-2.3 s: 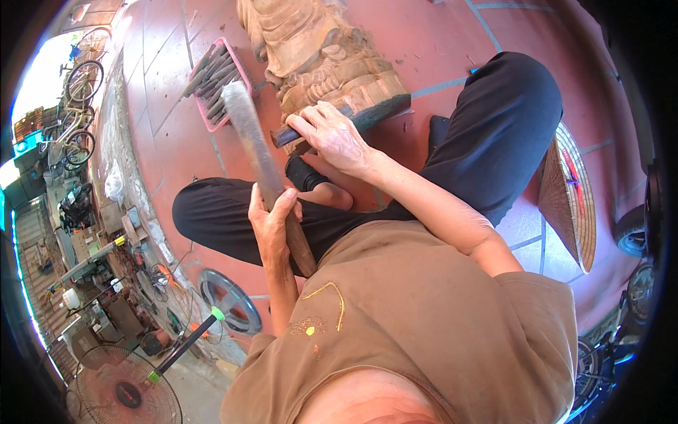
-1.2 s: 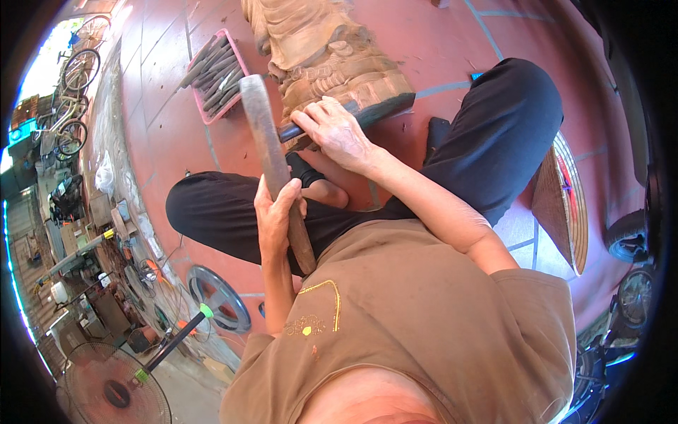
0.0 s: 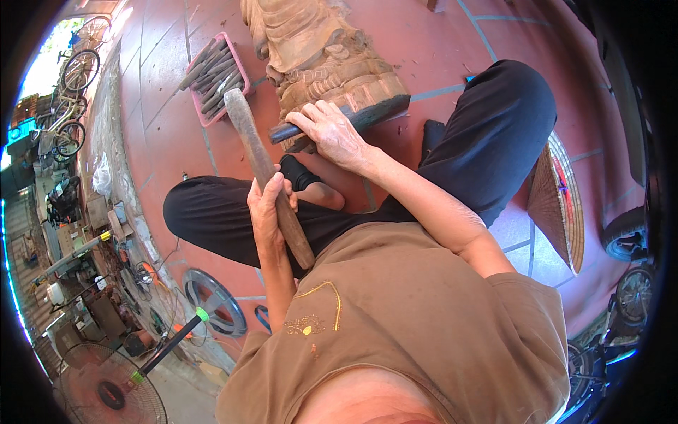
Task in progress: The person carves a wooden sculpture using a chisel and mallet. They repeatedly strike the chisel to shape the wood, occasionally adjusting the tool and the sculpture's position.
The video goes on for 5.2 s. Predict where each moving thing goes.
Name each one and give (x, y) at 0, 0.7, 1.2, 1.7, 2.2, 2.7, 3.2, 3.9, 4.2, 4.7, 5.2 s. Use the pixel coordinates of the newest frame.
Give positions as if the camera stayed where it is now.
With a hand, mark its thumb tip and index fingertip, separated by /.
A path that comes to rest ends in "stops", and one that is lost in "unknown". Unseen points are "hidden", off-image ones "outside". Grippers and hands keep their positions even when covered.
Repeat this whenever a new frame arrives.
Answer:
long wooden mallet: hidden (270, 174) (270, 174) (276, 170) (284, 98) (343, 63) (350, 44) (349, 37) (342, 63) (329, 56) (337, 68)
dark-handled chisel: (307, 123) (324, 98) (388, 71) (385, 75) (377, 76) (373, 78) (378, 79) (374, 79) (373, 80) (388, 72) (371, 80)
right hand: (307, 134)/(289, 117) (311, 103)/(310, 84) (369, 80)/(381, 65) (363, 84)/(375, 69) (358, 85)/(371, 71) (355, 88)/(368, 76) (360, 83)/(371, 74) (357, 89)/(370, 76) (355, 89)/(367, 75) (365, 79)/(378, 68) (355, 85)/(366, 75)

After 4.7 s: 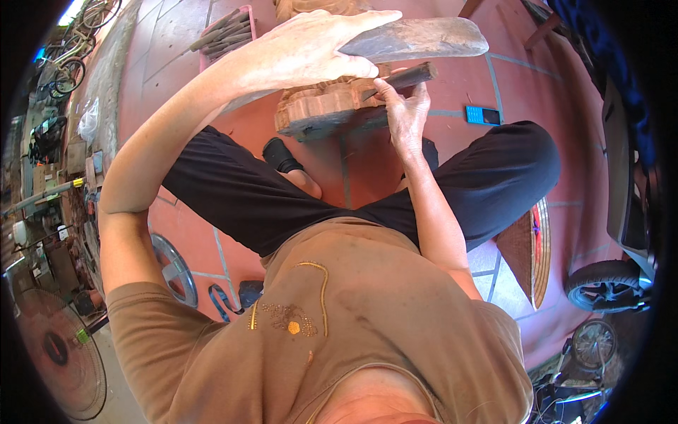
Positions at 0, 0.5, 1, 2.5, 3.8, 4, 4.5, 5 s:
long wooden mallet: (355, 48) (357, 61) (353, 60) (339, 43) (234, 81) (229, 87) (233, 91) (239, 88)
dark-handled chisel: (398, 81) (380, 84) (382, 84) (388, 74) (396, 68) (384, 74) (380, 75) (378, 74)
left hand: (370, 69)/(394, 14) (370, 76)/(398, 27) (361, 74)/(389, 31) (354, 64)/(368, 15) (241, 52)/(237, 31) (235, 51)/(235, 32) (242, 59)/(235, 36) (252, 57)/(260, 56)
right hand: (375, 81)/(390, 75) (364, 85)/(376, 78) (363, 84)/(378, 77) (371, 76)/(381, 70) (380, 65)/(390, 60) (371, 69)/(379, 64) (365, 73)/(376, 67) (364, 71)/(376, 65)

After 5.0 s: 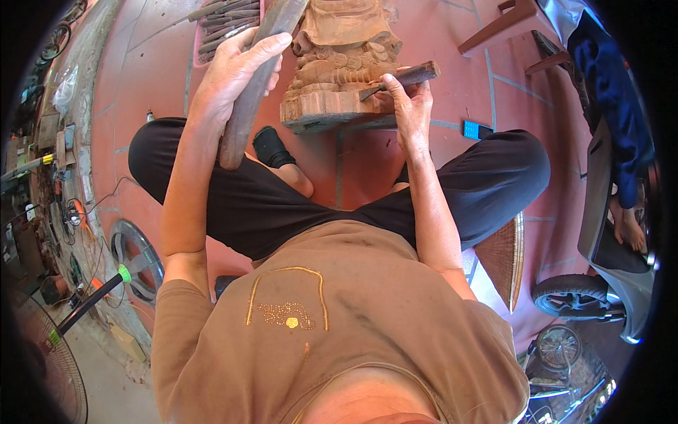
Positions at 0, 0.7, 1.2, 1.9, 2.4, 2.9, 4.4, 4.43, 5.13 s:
long wooden mallet: (258, 70) (270, 70) (378, 28) (405, 24) (419, 21) (425, 32) (393, 46) (395, 48) (427, 37)
dark-handled chisel: (399, 81) (400, 80) (395, 80) (388, 78) (385, 78) (383, 79) (391, 92) stops
left hand: (284, 36)/(287, 38) (298, 45)/(296, 42) (413, 53)/outside (418, 60)/(436, 12) (429, 54)/(452, 11) (429, 56)/(474, 17) (416, 75)/(420, 19) (419, 77)/(423, 20) (434, 79)/(458, 23)
right hand: (387, 75)/(397, 70) (384, 74)/(395, 70) (378, 76)/(390, 72) (372, 77)/(386, 70) (370, 76)/(384, 71) (370, 75)/(380, 71) (374, 88)/(389, 88) stops

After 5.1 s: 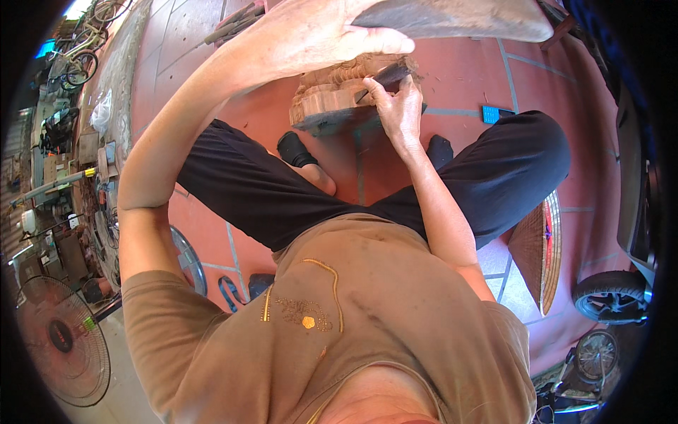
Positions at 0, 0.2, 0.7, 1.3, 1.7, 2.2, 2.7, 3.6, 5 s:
long wooden mallet: (371, 19) (346, 63) (323, 47) (338, 42) (350, 42) (348, 70) (342, 72) (335, 70) (262, 105)
dark-handled chisel: (383, 81) (380, 84) (394, 82) (389, 86) (385, 86) (382, 90) (381, 88) (388, 89) (319, 66)
left hand: (386, 56)/outside (357, 78)/(382, 31) (345, 66)/(350, 17) (363, 65)/(364, 7) (375, 67)/(378, 5) (366, 89)/(388, 35) (356, 85)/(377, 34) (340, 84)/(369, 37) (263, 95)/(260, 80)
right hand: (364, 80)/(382, 77) (366, 82)/(380, 79) (377, 80)/(386, 78) (373, 85)/(383, 83) (369, 86)/(382, 85) (364, 86)/(381, 81) (365, 85)/(380, 82) (376, 80)/(382, 78) (320, 81)/(315, 69)

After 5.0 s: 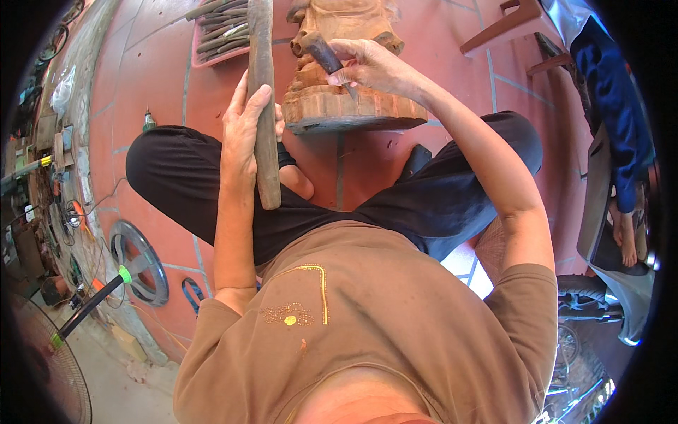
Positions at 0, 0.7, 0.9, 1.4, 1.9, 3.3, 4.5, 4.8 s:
long wooden mallet: (263, 98) (277, 131) (279, 134) (279, 133) (250, 124) (256, 132) stops
dark-handled chisel: (331, 64) (320, 74) (319, 75) (319, 74) (319, 79) (314, 74) (316, 83) (315, 84)
left hand: (270, 87)/(262, 68) (284, 123)/(288, 123) (288, 126)/(290, 129) (292, 129)/(291, 131) (271, 127)/(265, 116) (274, 131)/(268, 123) (278, 143)/(268, 126) (275, 141)/(265, 124)
right hand: (330, 80)/(325, 65) (319, 92)/(317, 77) (321, 92)/(316, 75) (323, 92)/(314, 75) (323, 94)/(309, 75) (318, 93)/(316, 80) (321, 98)/(318, 83) (320, 102)/(317, 85)

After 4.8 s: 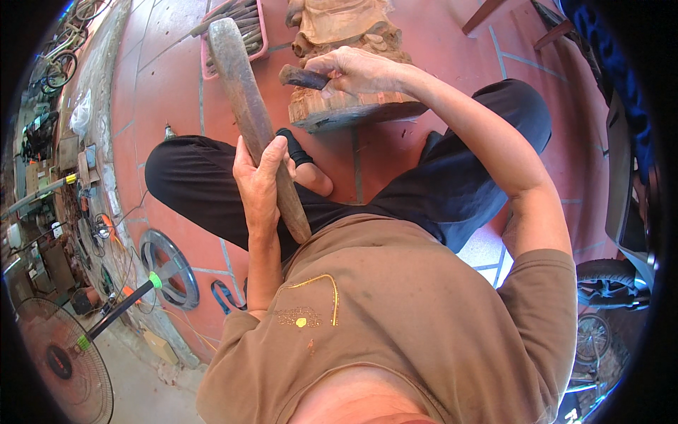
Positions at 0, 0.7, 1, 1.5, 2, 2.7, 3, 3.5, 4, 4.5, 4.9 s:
long wooden mallet: (257, 129) (240, 129) (266, 130) (264, 129) (265, 136) (262, 138) (263, 137) (261, 138) (278, 137) (279, 137) (263, 140)
left hand: (279, 137)/(270, 123) (267, 132)/(258, 117) (284, 140)/(275, 135) (285, 135)/(279, 134) (285, 137)/(279, 137) (282, 140)/(275, 140) (281, 141)/(276, 139) (279, 143)/(273, 132) (295, 146)/(288, 139) (301, 145)/(293, 145) (281, 136)/(277, 136)

